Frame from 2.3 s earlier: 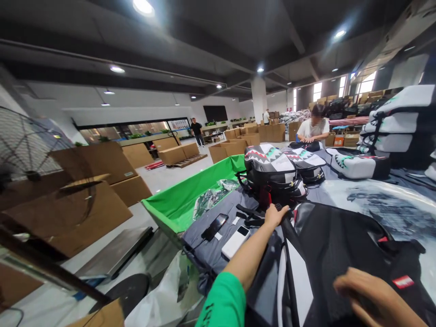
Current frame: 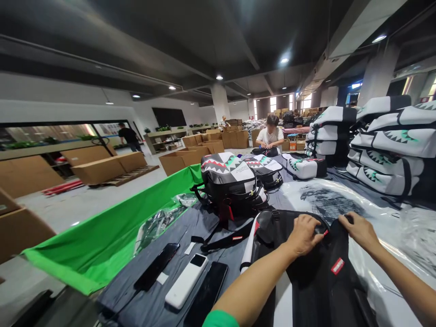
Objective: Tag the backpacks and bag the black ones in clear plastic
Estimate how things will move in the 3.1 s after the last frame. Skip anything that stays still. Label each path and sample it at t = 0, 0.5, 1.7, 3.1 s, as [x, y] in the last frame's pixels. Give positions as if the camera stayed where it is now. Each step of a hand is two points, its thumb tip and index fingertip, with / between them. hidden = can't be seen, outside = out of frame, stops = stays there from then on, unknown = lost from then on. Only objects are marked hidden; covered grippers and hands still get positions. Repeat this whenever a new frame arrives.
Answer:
black backpack with white trim: [307, 272] [315, 279] [311, 302] [311, 318]
left hand: [323, 237]/[322, 225] [338, 234]/[344, 223] [331, 261]/[338, 264] [286, 246]/[282, 241]
right hand: [337, 213]/[344, 223] [354, 233]/[362, 235] [350, 229]/[353, 219] [306, 245]/[303, 239]

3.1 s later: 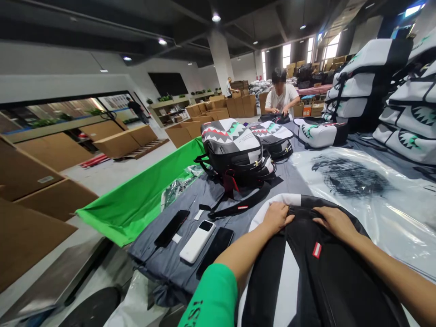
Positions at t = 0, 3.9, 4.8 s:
black backpack with white trim: [313, 277] [294, 241] [310, 253]
left hand: [293, 215]/[289, 211] [289, 248]/[297, 235] [316, 249]/[312, 223]
right hand: [315, 216]/[312, 210] [283, 309]/[284, 298] [361, 198]/[363, 205]

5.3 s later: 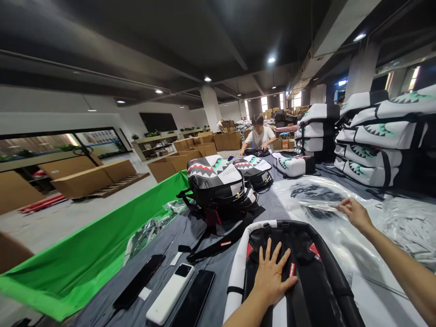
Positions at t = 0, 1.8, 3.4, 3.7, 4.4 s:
black backpack with white trim: [286, 282] [287, 290] hidden hidden [301, 308]
clear plastic bag: hidden [300, 209] hidden hidden [299, 301]
left hand: [296, 277]/[291, 248] [240, 211]/[241, 219] unknown

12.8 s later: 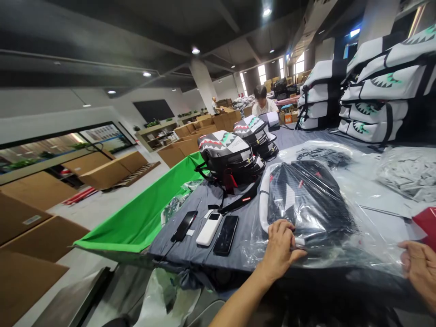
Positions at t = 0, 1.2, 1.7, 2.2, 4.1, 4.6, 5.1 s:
clear plastic bag: [313, 216] [315, 210] [314, 212] [311, 211] [314, 213] [315, 215] [305, 210]
left hand: [307, 256]/[294, 245] [303, 237]/[294, 243] [300, 236]/[295, 244] [301, 235]/[296, 243] [276, 236]/[272, 238] stops

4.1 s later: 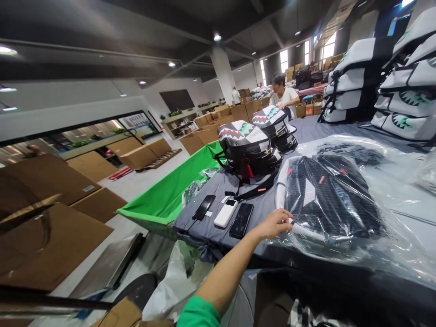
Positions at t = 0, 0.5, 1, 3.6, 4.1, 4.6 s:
clear plastic bag: [337, 211] [337, 213] [328, 206] hidden hidden hidden
checkered shark-mouth backpack: [243, 141] [243, 141] [243, 141] [243, 141] [264, 158] [315, 203]

